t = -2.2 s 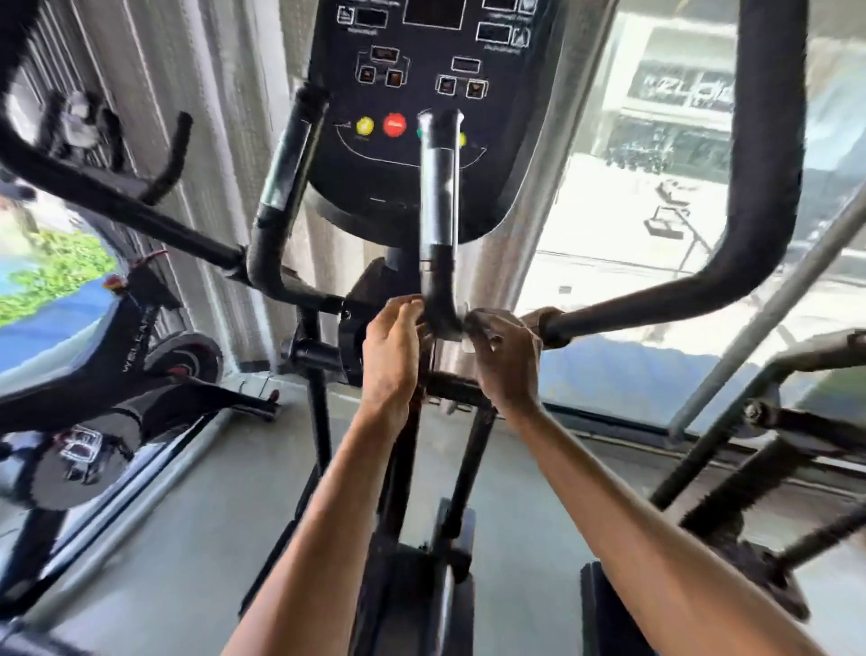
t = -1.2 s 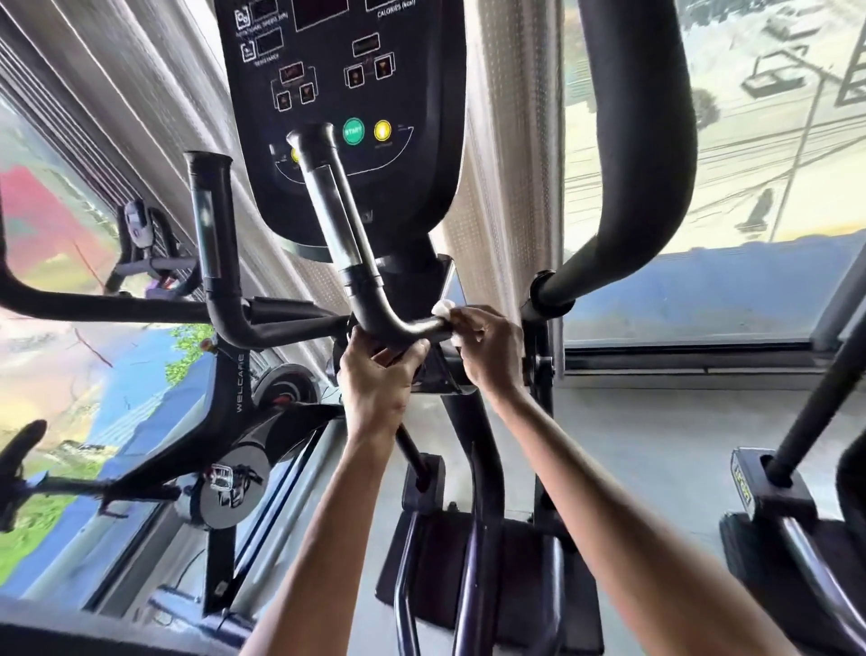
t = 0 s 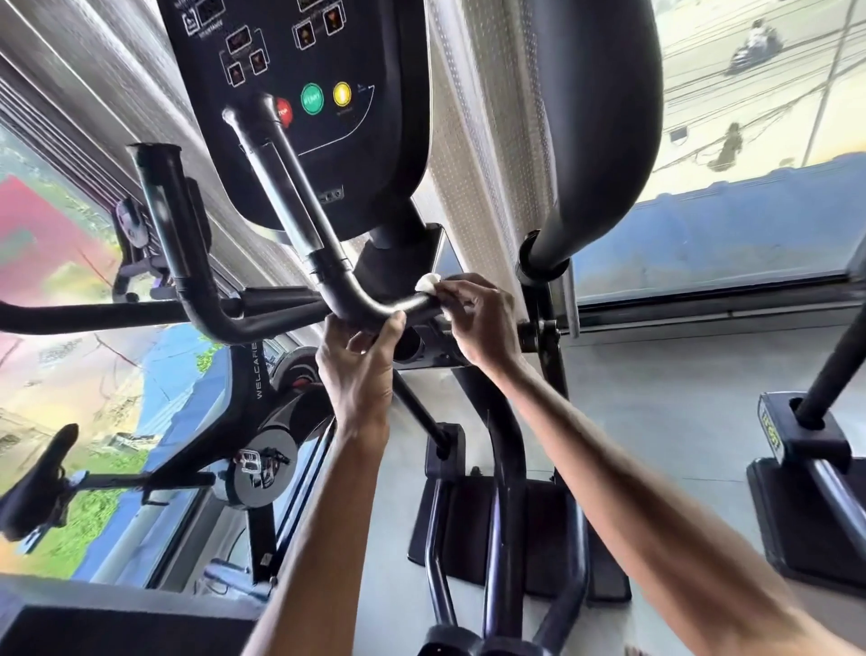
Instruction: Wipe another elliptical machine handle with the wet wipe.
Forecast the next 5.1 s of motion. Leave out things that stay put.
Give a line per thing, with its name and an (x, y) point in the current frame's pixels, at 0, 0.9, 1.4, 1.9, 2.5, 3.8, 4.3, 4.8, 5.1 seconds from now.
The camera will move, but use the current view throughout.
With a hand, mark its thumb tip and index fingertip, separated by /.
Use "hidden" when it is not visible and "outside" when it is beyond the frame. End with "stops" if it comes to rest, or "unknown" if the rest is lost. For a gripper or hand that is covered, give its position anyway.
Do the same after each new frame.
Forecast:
white wet wipe: (428, 283) (451, 278) (461, 275) (417, 288) (462, 277) (410, 289) hidden hidden hidden
left hand: (399, 314)/(378, 308) (411, 312)/(400, 308) (413, 316)/(401, 309) (416, 314)/(399, 310) (416, 313)/(397, 309) (340, 305)/(358, 311) (344, 314)/(372, 321) (349, 328)/(398, 317) (364, 326)/(391, 320)
right hand: (440, 296)/(434, 288) (454, 280)/(449, 286) (466, 283)/(459, 278) (442, 294)/(423, 283) (460, 288)/(462, 283) (434, 283)/(424, 289) (431, 288)/(429, 298) (457, 277)/(452, 277) (438, 289)/(422, 310)

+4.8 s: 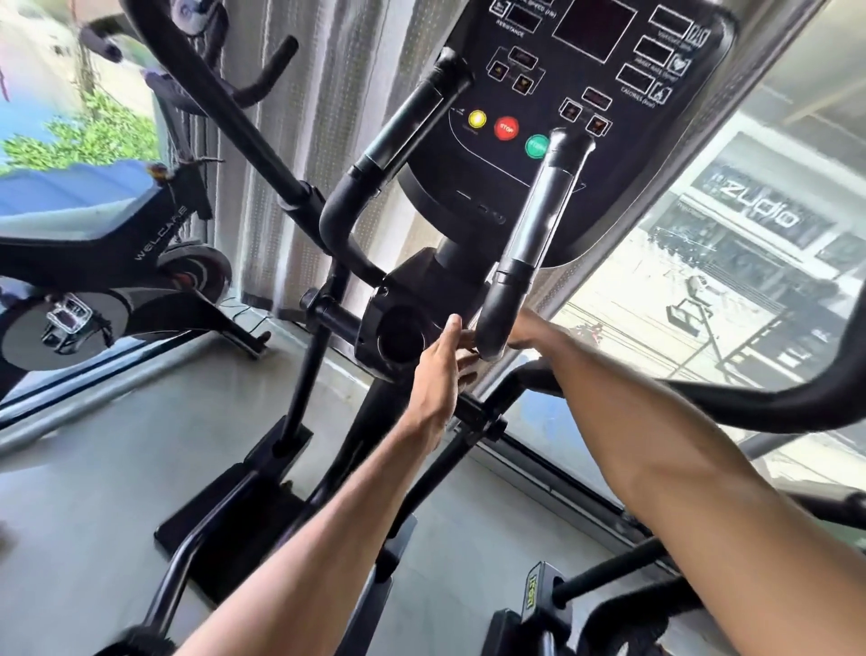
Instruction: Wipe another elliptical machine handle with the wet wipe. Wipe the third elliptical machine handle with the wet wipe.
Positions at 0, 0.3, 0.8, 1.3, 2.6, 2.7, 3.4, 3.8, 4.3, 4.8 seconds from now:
white wet wipe: hidden hidden (516, 321) hidden (572, 546) (562, 606) hidden hidden hidden hidden
left hand: (456, 322)/(492, 344) (466, 330)/(482, 341) (493, 309)/(493, 315) (492, 308)/(498, 314) (570, 575)/(554, 544) (560, 614)/(551, 583) unknown
right hand: (495, 338)/(498, 337) (506, 343)/(494, 350) (513, 324)/(515, 305) (509, 338)/(509, 326) (577, 615)/(565, 551) outside/(567, 621) unknown

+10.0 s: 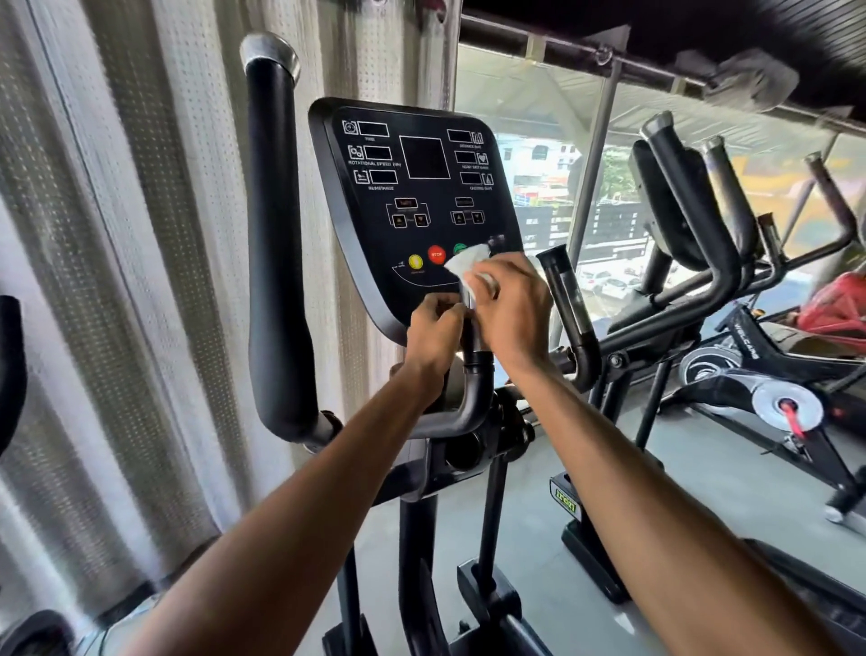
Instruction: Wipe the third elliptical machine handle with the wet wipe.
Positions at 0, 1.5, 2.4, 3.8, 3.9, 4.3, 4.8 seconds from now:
white wet wipe: (468, 264) (459, 270) (447, 306) (449, 310) (451, 284) (467, 297) (492, 302)
left hand: (468, 313)/(470, 308) (469, 311)/(488, 321) (466, 349)/(483, 336) (470, 348)/(486, 335) (468, 361)/(486, 339) (461, 376)/(485, 350) (472, 355)/(488, 352)
right hand: (473, 275)/(478, 265) (485, 273)/(466, 276) (473, 315)/(468, 318) (472, 311)/(462, 312) (471, 305)/(463, 306) (478, 307)/(480, 299) (495, 300)/(483, 324)

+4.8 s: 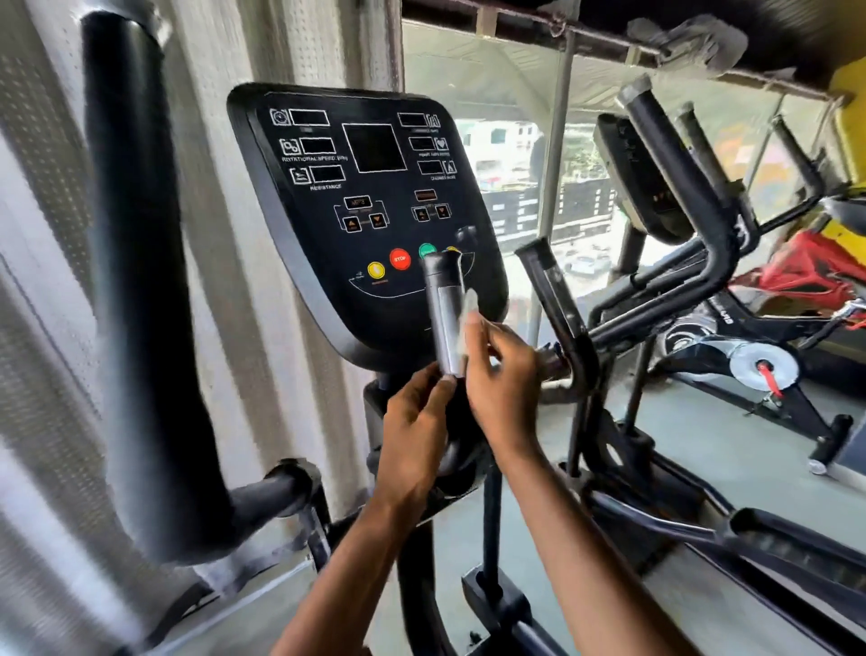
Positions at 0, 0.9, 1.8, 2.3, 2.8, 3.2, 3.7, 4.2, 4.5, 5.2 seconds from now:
white wet wipe: (468, 314) (460, 325) (467, 346) (452, 341) (420, 352) (438, 442) (442, 426) (482, 454) (451, 437) (436, 440)
left hand: (450, 380)/(469, 375) (446, 258)/(446, 247) (426, 276)/(447, 254) (430, 289)/(435, 252) (433, 443)/(457, 426) (426, 490)/(449, 444) (426, 485)/(444, 440) (427, 483)/(440, 437) (419, 487)/(430, 436) (416, 493)/(423, 441)
right hand: (472, 311)/(460, 342) (460, 312)/(437, 319) (475, 369)/(474, 355) (466, 363)/(462, 348) (435, 351)/(452, 367) (453, 425)/(456, 440) (455, 442)/(442, 425) (484, 432)/(480, 417) (456, 456)/(454, 441) (473, 445)/(452, 440)

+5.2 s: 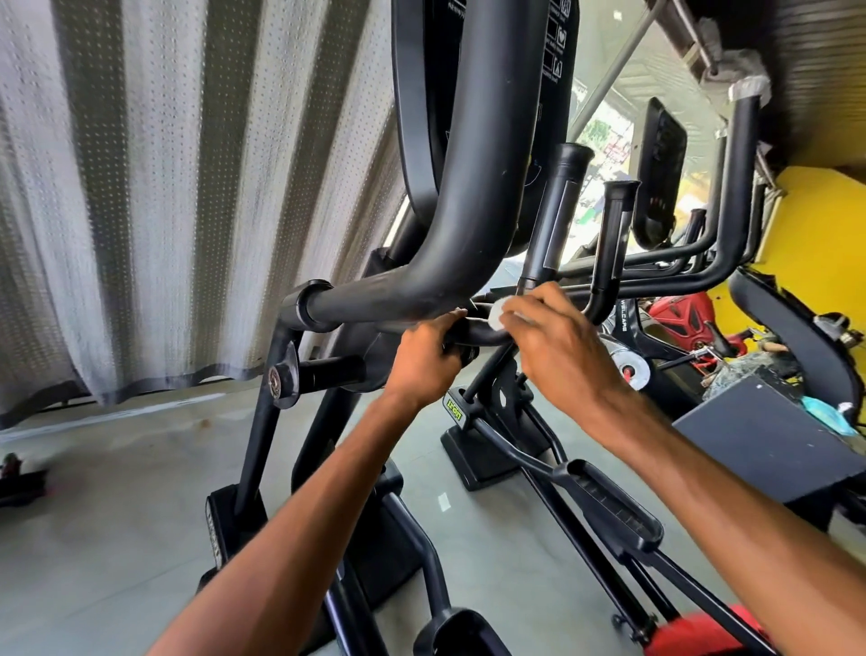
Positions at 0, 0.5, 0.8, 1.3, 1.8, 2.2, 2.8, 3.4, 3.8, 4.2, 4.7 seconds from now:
white wet wipe: (499, 314) (471, 317) (456, 319) (509, 293) (488, 302) (472, 309) (452, 317) (490, 325) (515, 328) (493, 346) (500, 343)
left hand: (446, 353)/(461, 314) (423, 359)/(437, 316) (416, 358)/(436, 317) (440, 346)/(448, 317) (492, 329)/(498, 301) (527, 301)/(524, 285) (551, 308)/(530, 282) (541, 314)/(538, 284) (538, 294)/(552, 315) (532, 299)/(542, 325) (499, 304)/(507, 326)
right hand: (534, 328)/(513, 318) (476, 324)/(469, 333) (481, 318)/(471, 328) (541, 301)/(531, 290) (546, 317)/(544, 307) (505, 322)/(499, 316) (453, 329)/(453, 314) (485, 345)/(489, 332) (512, 345)/(510, 343) (480, 352)/(481, 353) (487, 348)/(484, 346)

